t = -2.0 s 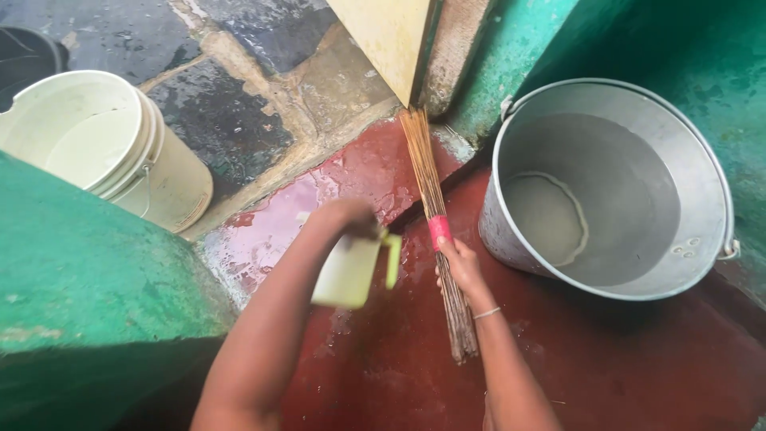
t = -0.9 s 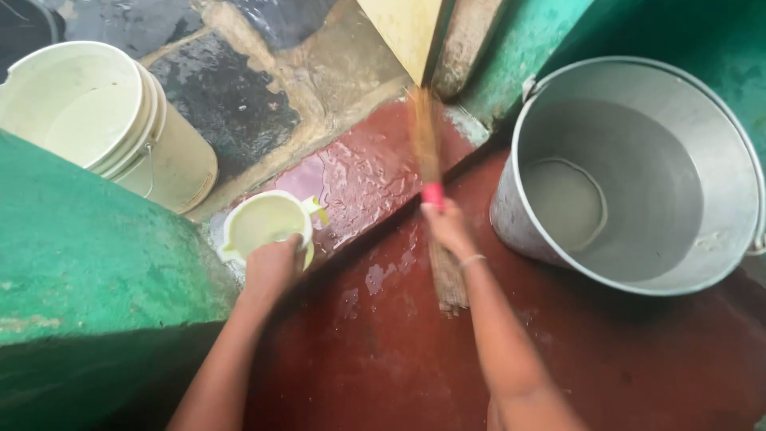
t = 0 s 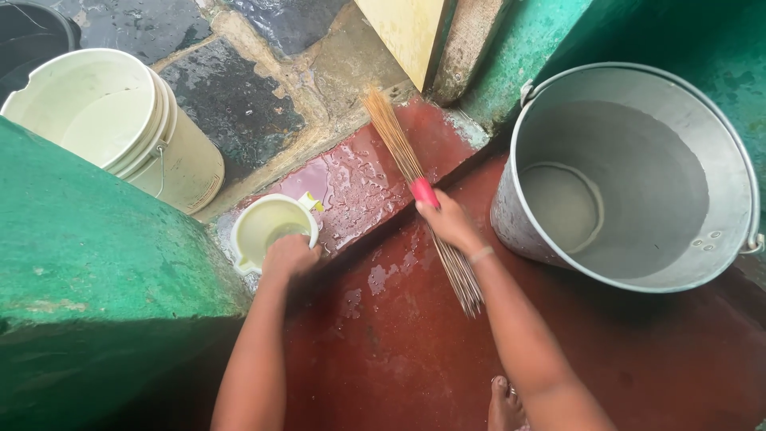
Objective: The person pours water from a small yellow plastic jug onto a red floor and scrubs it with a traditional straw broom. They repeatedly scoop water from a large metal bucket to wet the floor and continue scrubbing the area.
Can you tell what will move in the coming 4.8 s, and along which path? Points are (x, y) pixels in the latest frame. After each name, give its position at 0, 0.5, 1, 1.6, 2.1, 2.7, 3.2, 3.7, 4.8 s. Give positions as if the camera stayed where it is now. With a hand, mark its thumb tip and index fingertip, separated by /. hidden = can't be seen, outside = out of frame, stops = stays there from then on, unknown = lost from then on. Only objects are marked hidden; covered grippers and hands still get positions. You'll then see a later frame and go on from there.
straw broom with pink band: (425, 196) (437, 206) (455, 218) (432, 212) (425, 228) (434, 191) (416, 182) (421, 184) (443, 213)
right hand: (425, 201)/(431, 193) (428, 214)/(435, 207) (446, 221)/(454, 210) (427, 220)/(434, 220) (422, 235)/(430, 223) (427, 197)/(433, 192) (413, 189)/(419, 183) (417, 193)/(424, 186) (438, 216)/(443, 204)

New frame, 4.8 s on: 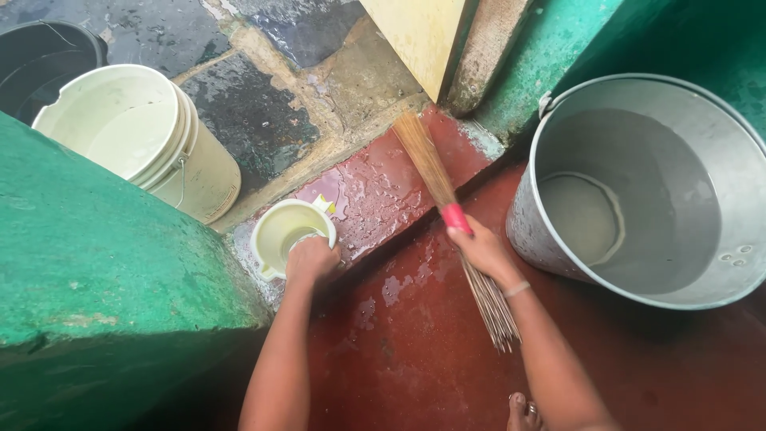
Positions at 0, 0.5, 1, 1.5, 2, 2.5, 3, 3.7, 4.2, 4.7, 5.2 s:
small yellow plastic jug: (292, 238) (292, 238) (293, 236) (295, 240) (294, 239) (293, 238) (296, 239) (358, 332) (359, 278) (279, 248) (278, 251)
straw broom with pink band: (456, 223) (455, 225) (466, 228) (471, 251) (448, 261) (463, 236) (453, 252) (452, 253) (443, 254) (426, 220) (382, 230)
left hand: (336, 246)/(324, 252) (334, 246)/(324, 252) (335, 246)/(325, 253) (335, 248)/(326, 254) (335, 245)/(325, 253) (334, 248)/(324, 253) (338, 248)/(325, 256) (378, 314)/(370, 305) (384, 264)/(367, 247) (317, 270)/(310, 271) (315, 280)/(307, 277)
right hand: (452, 226)/(456, 214) (452, 232)/(451, 232) (463, 237)/(456, 247) (470, 252)/(462, 260) (454, 261)/(449, 262) (453, 244)/(458, 243) (454, 255)/(459, 248) (456, 261)/(460, 250) (438, 263)/(447, 257) (421, 229)/(431, 223) (386, 237)/(396, 217)

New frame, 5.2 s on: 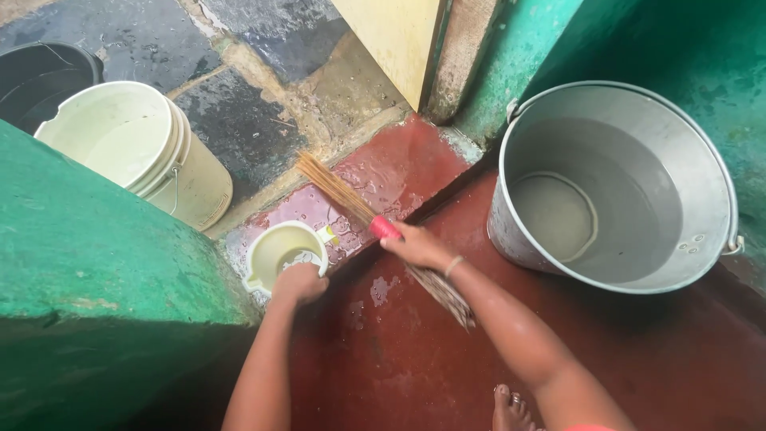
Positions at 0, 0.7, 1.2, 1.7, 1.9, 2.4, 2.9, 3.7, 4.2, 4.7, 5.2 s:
straw broom with pink band: (385, 232) (433, 204) (439, 213) (434, 227) (399, 246) (413, 243) (415, 244) (432, 244) (426, 248) (453, 240) (463, 234)
left hand: (323, 283)/(315, 281) (323, 284)/(315, 284) (326, 282)/(316, 281) (327, 282)/(317, 280) (329, 281)/(318, 280) (328, 280)/(317, 278) (329, 280)/(319, 279) (332, 280)/(319, 280) (330, 280)/(317, 280) (330, 280)/(317, 279) (335, 266)/(317, 277)
right hand: (389, 239)/(397, 220) (422, 213)/(429, 213) (424, 219)/(431, 223) (426, 228)/(430, 235) (406, 248)/(410, 246) (413, 248)/(411, 256) (410, 256)/(415, 253) (421, 252)/(430, 256) (415, 253)/(426, 258) (442, 250)/(462, 250) (452, 247)/(470, 247)

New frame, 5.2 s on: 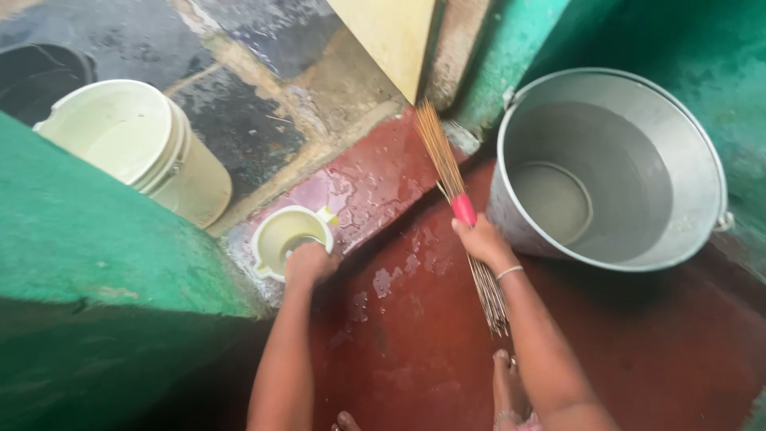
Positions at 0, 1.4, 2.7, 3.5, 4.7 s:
small yellow plastic jug: (292, 242) (295, 248) (292, 248) (294, 243) (624, 217)
straw broom with pink band: (464, 213) (460, 213) (456, 232) (469, 237) (434, 251)
left hand: (338, 249)/(320, 262) (341, 255)/(323, 262) (338, 255)/(321, 262) (338, 259)/(323, 260) (621, 207)/(578, 187)
right hand: (453, 226)/(471, 226) (454, 220)/(477, 215) (453, 234)/(450, 247) (465, 237)/(459, 252) (427, 252)/(431, 257)

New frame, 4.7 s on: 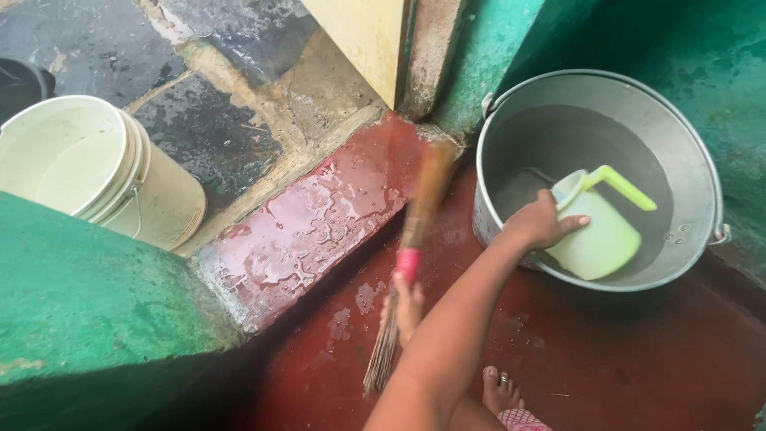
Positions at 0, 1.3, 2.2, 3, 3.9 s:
small yellow plastic jug: (591, 230) (397, 242) (313, 217) (255, 261) (267, 284)
straw broom with pink band: (408, 265) (428, 199) (420, 289) (418, 262) (355, 262)
left hand: (588, 221)/(548, 199) (397, 281)/(386, 269) (313, 247)/(293, 245) (280, 272)/(268, 280) (309, 300)/(300, 299)
right hand: (401, 266)/(406, 271) (426, 248)/(428, 253) (410, 309)/(418, 302) (413, 278)/(431, 272) (365, 287)/(379, 259)

